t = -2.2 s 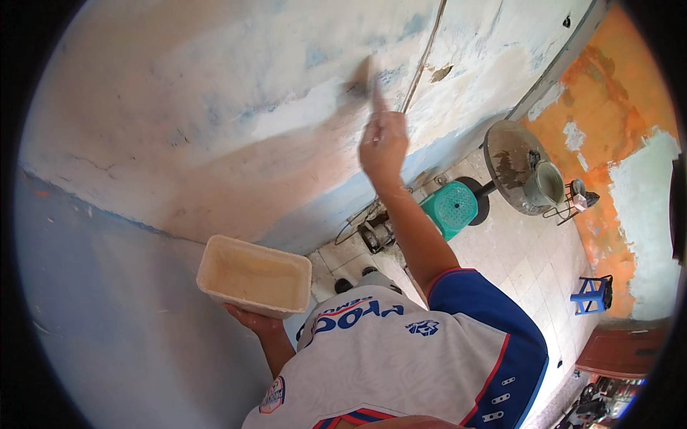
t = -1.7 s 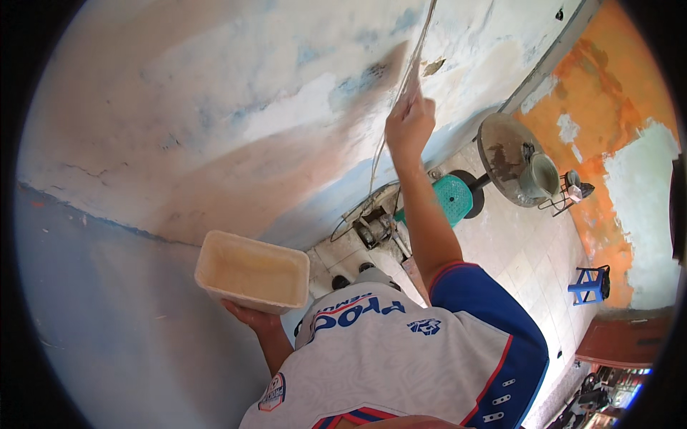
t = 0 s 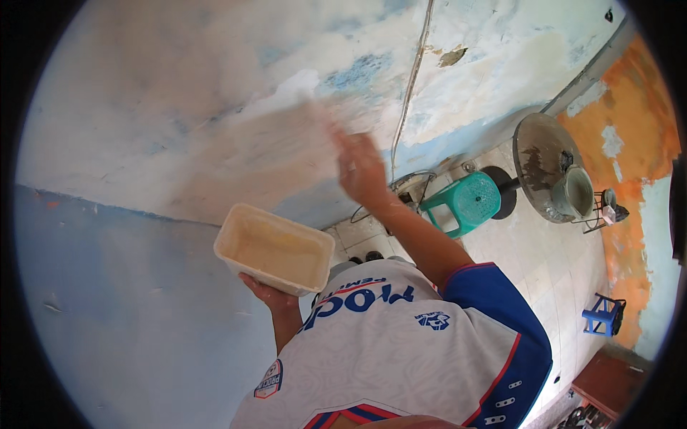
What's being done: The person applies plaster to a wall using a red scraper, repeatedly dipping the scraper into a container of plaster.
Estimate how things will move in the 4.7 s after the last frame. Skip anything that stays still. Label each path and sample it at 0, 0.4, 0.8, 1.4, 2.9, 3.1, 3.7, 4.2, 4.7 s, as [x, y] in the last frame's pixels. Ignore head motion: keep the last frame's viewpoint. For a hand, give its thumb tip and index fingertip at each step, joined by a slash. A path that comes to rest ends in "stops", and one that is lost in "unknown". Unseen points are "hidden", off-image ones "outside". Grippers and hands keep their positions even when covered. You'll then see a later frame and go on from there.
red plaster scraper: [327, 121] [318, 143] [315, 173] [259, 281] [277, 266] [289, 241] [335, 175] [351, 107] [251, 150]
rectangular plastic plaster tub: [274, 250] [267, 247] [262, 240] [234, 238] hidden [264, 236] [280, 238] [271, 265] [261, 279]
left hand: [238, 275]/[250, 246] [236, 271]/[246, 240] [223, 266]/[231, 227] [208, 290]/[201, 245] unknown
right hand: [342, 143]/[341, 119] [329, 158]/[325, 137] [339, 189]/[335, 160] [305, 286]/[272, 282] [298, 255]/[279, 235] [304, 231]/[290, 211] [352, 175]/[351, 157] [354, 132]/[361, 108] [254, 179]/[247, 154]

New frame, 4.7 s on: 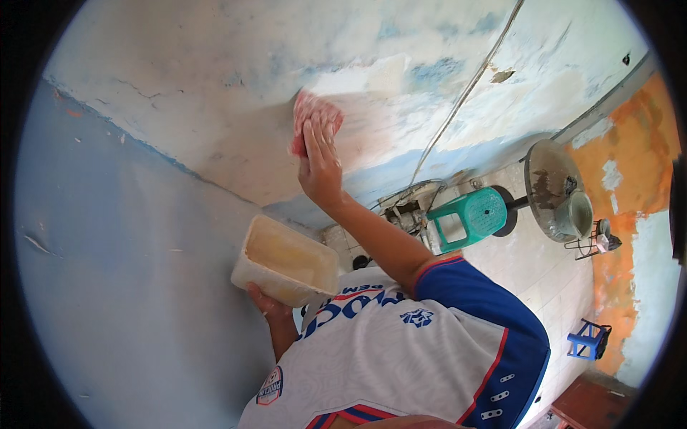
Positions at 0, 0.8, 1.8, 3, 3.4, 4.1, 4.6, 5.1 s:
red plaster scraper: [316, 120] [396, 79] [323, 111] [358, 100] [378, 101] [409, 79] [381, 82] [365, 101]
rectangular plastic plaster tub: [287, 262] [294, 256] [297, 252] [295, 246] stops
left hand: [245, 286]/[258, 261] [249, 278]/[263, 253] [252, 273]/[267, 248] [248, 267]/[263, 241] unknown
right hand: [311, 150]/[313, 122] [376, 112]/[384, 85] [351, 131]/[343, 101] [368, 124]/[360, 97] [385, 122]/[378, 92] [395, 107]/[395, 80] [378, 112]/[377, 83] [373, 130]/[365, 106]

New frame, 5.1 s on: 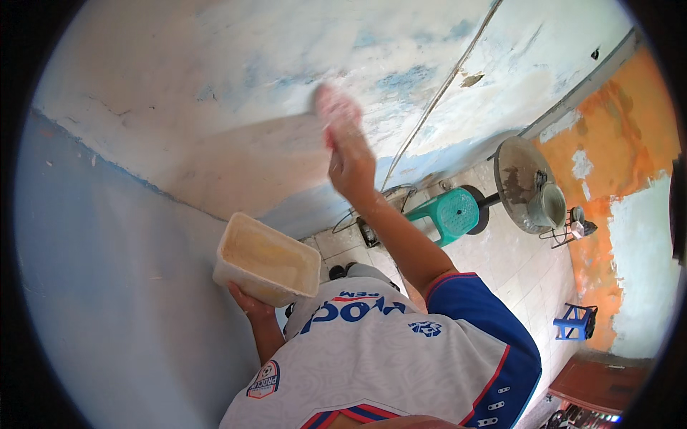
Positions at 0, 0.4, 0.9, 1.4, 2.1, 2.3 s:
red plaster scraper: [337, 113] [395, 95] [401, 95] [337, 155] [271, 246] [272, 259]
rectangular plastic plaster tub: [269, 262] [268, 262] [266, 262] [265, 261] [251, 231] [245, 214]
right hand: [346, 141]/[338, 117] [377, 125]/[385, 100] [377, 121]/[386, 96] [347, 166]/[345, 149] [314, 255]/[294, 241] [316, 266]/[288, 253]

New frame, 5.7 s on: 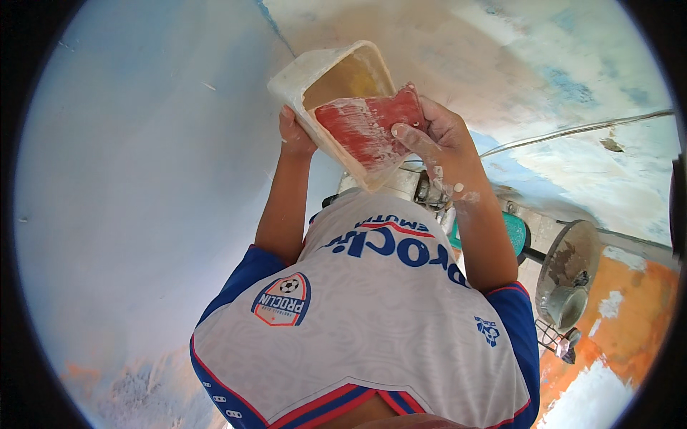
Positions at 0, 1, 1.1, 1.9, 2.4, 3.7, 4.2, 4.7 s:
red plaster scraper: [371, 127] [463, 108] [455, 112] [441, 136] [428, 134] [491, 57] [512, 74] [518, 84]
rectangular plastic plaster tub: [337, 105] [366, 115] [370, 117] [370, 116] [371, 108] [352, 116] [341, 122] [334, 127]
left hand: [280, 105]/[312, 75] [316, 108]/[351, 99] [317, 107]/[353, 100] [320, 103]/[357, 97] [321, 96]/[364, 84] [300, 111]/[333, 97] [290, 116]/[321, 101] [284, 119]/[314, 104]
right hand: [395, 128]/[383, 109] [474, 126]/[480, 105] [468, 129]/[474, 111] [467, 157]/[458, 131] [459, 139]/[456, 112] [499, 71]/[513, 79] [514, 88]/[530, 88] [518, 99]/[529, 105]

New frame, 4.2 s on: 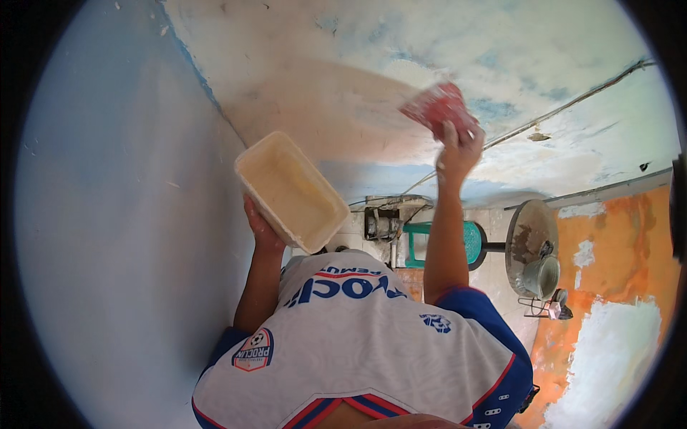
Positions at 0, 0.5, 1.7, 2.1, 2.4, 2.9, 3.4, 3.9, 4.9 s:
red plaster scraper: [440, 110] [447, 119] [376, 90] [405, 105] [458, 123] [449, 119] [425, 117] [441, 116] [419, 107]
rectangular plastic plaster tub: [292, 192] [287, 198] [282, 207] [280, 208] [277, 208] [287, 207] [293, 206] [306, 220] [290, 235]
left hand: [244, 195]/[269, 174] [239, 200]/[263, 179] [234, 213]/[256, 191] unknown
right hand: [444, 123]/[458, 119] [449, 133]/[460, 135] [391, 113]/[404, 111] [425, 127]/[437, 127] [463, 140]/[471, 140] [458, 138]/[468, 137] [440, 131]/[449, 130] [450, 132]/[460, 140] [432, 119]/[438, 121]

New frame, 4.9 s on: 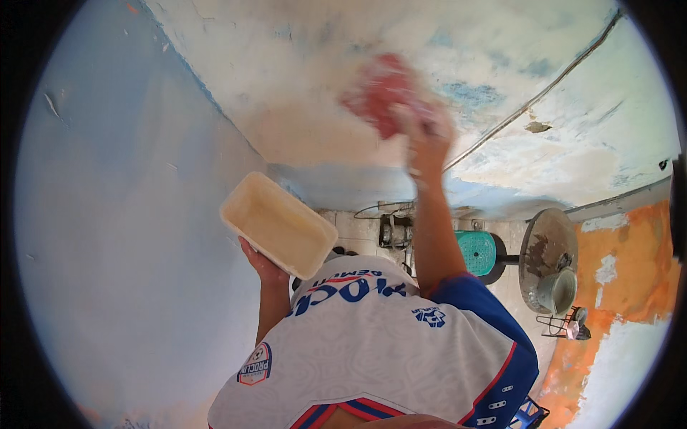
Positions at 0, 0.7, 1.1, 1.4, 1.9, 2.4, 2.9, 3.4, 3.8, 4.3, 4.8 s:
red plaster scraper: [384, 95] [382, 99] [351, 112] [436, 129] [456, 123] [464, 115] [454, 115] [444, 107] [425, 108] [454, 104] [463, 118]
rectangular plastic plaster tub: [278, 225] [279, 213] [283, 212] [286, 210] [290, 206] [286, 208] [285, 207] [288, 204] [294, 203] stops
left hand: [241, 235]/[258, 211] [250, 220]/[265, 200] [251, 218]/[267, 198] [251, 213]/[267, 191] [258, 210]/[274, 190] [256, 209]/[275, 188] [251, 210]/[270, 189] [252, 205]/[271, 185] [259, 204]/[279, 185] stops
right hand: [398, 106]/[406, 107] [398, 111]/[406, 115] [371, 123]/[382, 128] [436, 137]/[440, 143] [452, 130]/[455, 136] [468, 122]/[469, 128] [462, 123]/[462, 130] [455, 117]/[458, 123] [442, 122]/[446, 125] [473, 119]/[478, 119] [476, 128]/[479, 126]

